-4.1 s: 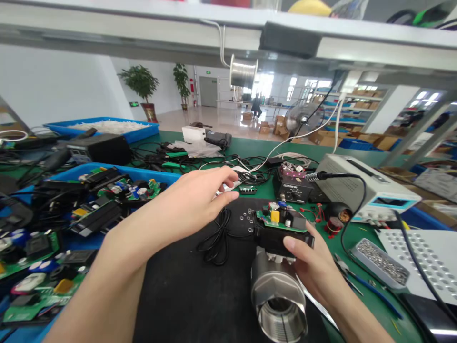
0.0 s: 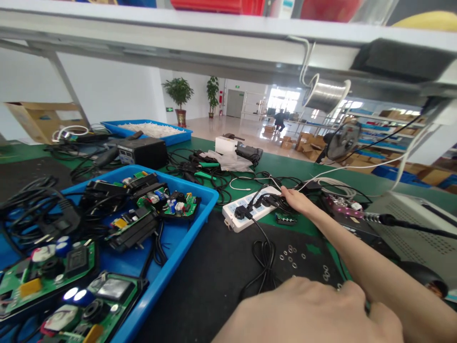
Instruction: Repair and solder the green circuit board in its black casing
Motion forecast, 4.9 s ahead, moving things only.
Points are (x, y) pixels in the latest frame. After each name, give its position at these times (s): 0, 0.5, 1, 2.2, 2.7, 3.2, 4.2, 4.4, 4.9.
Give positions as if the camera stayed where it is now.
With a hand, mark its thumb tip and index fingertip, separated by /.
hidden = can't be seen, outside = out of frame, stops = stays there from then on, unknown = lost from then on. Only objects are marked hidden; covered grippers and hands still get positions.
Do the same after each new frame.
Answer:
right hand: (275, 195)/(278, 195) (417, 317)/(402, 297) unknown

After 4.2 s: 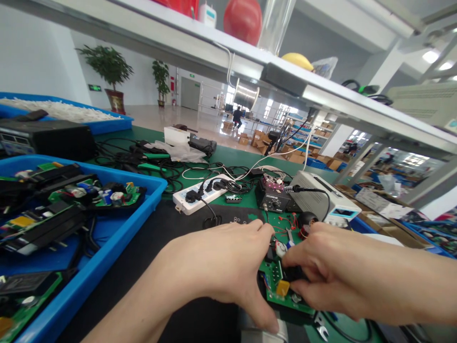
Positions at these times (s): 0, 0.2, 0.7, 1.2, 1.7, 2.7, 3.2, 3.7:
green circuit board in black casing with attached steel valve: (283, 279) (282, 277) (283, 247) (276, 238) (279, 270) (295, 278) (297, 289) (297, 289)
left hand: (277, 342)/(271, 258) (277, 339)/(271, 257) (286, 271)/(273, 217) (280, 255)/(266, 215) (271, 309)/(274, 250) (292, 317)/(291, 246) (291, 330)/(291, 257) (288, 329)/(291, 254)
right hand: (306, 287)/(314, 294) (303, 288)/(303, 294) (287, 238)/(289, 249) (279, 228)/(276, 231) (298, 263)/(288, 254) (314, 271)/(301, 262) (316, 289)/(327, 307) (314, 290)/(311, 297)

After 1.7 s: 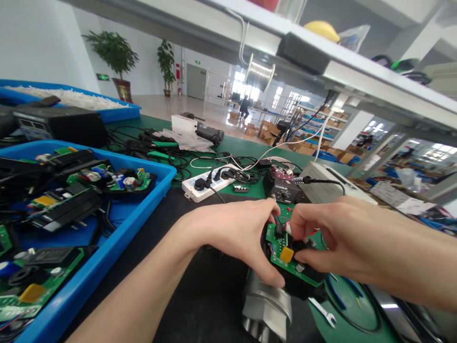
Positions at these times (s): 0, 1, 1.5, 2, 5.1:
green circuit board in black casing with attached steel valve: (291, 258) (308, 266) (310, 277) (310, 277) (309, 286)
left hand: (284, 294)/(286, 238) (306, 303)/(304, 235) (304, 316)/(304, 246) (302, 315)/(305, 243) (302, 317)/(301, 246)
right hand: (311, 252)/(300, 243) (328, 261)/(315, 252) (329, 279)/(341, 297) (327, 280)/(324, 285) unknown

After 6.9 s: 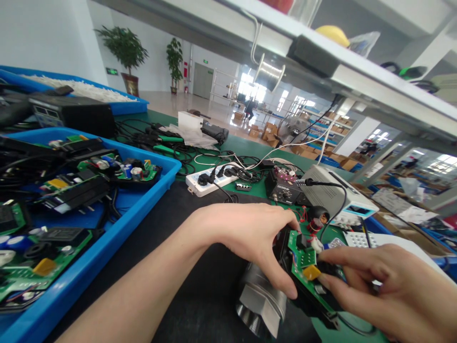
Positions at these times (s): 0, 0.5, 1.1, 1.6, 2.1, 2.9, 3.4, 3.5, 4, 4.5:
left hand: (296, 308)/(300, 243) (297, 309)/(302, 240) (290, 300)/(303, 238) (290, 300)/(302, 237) (291, 302)/(301, 240) (293, 306)/(302, 238) (296, 308)/(301, 240) (295, 308)/(301, 239) (295, 309)/(301, 241) (298, 311)/(302, 241)
right hand: (319, 274)/(314, 277) (319, 270)/(316, 278) (318, 274)/(333, 296) (319, 275)/(339, 300) (320, 275)/(329, 295) (317, 272)/(317, 282) (319, 273)/(323, 288) (318, 273)/(323, 290) (317, 275)/(324, 290) (318, 276)/(329, 297)

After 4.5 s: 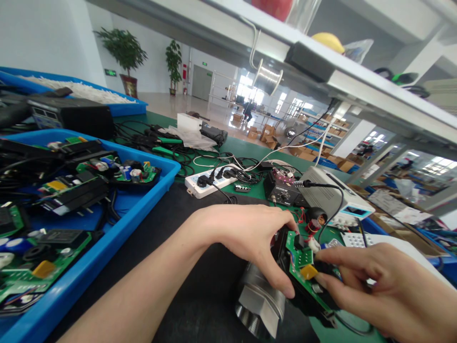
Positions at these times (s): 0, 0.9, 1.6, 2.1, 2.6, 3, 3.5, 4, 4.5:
green circuit board in black casing with attached steel valve: (305, 273) (305, 273) (305, 273) (306, 274) (312, 259) (307, 242) (302, 234) stops
left hand: (296, 310)/(300, 241) (290, 301)/(299, 239) (290, 302)/(299, 240) (294, 305)/(300, 239) (302, 276)/(299, 216) (304, 240)/(289, 201) (304, 221)/(295, 225) (303, 219)/(292, 228) (301, 213)/(295, 225)
right hand: (315, 276)/(326, 297) (316, 275)/(317, 288) (317, 274)/(323, 292) (316, 276)/(328, 295) (321, 249)/(319, 248) (311, 221)/(314, 232) (306, 211)/(312, 224) (309, 213)/(315, 223) (313, 218)/(315, 221)

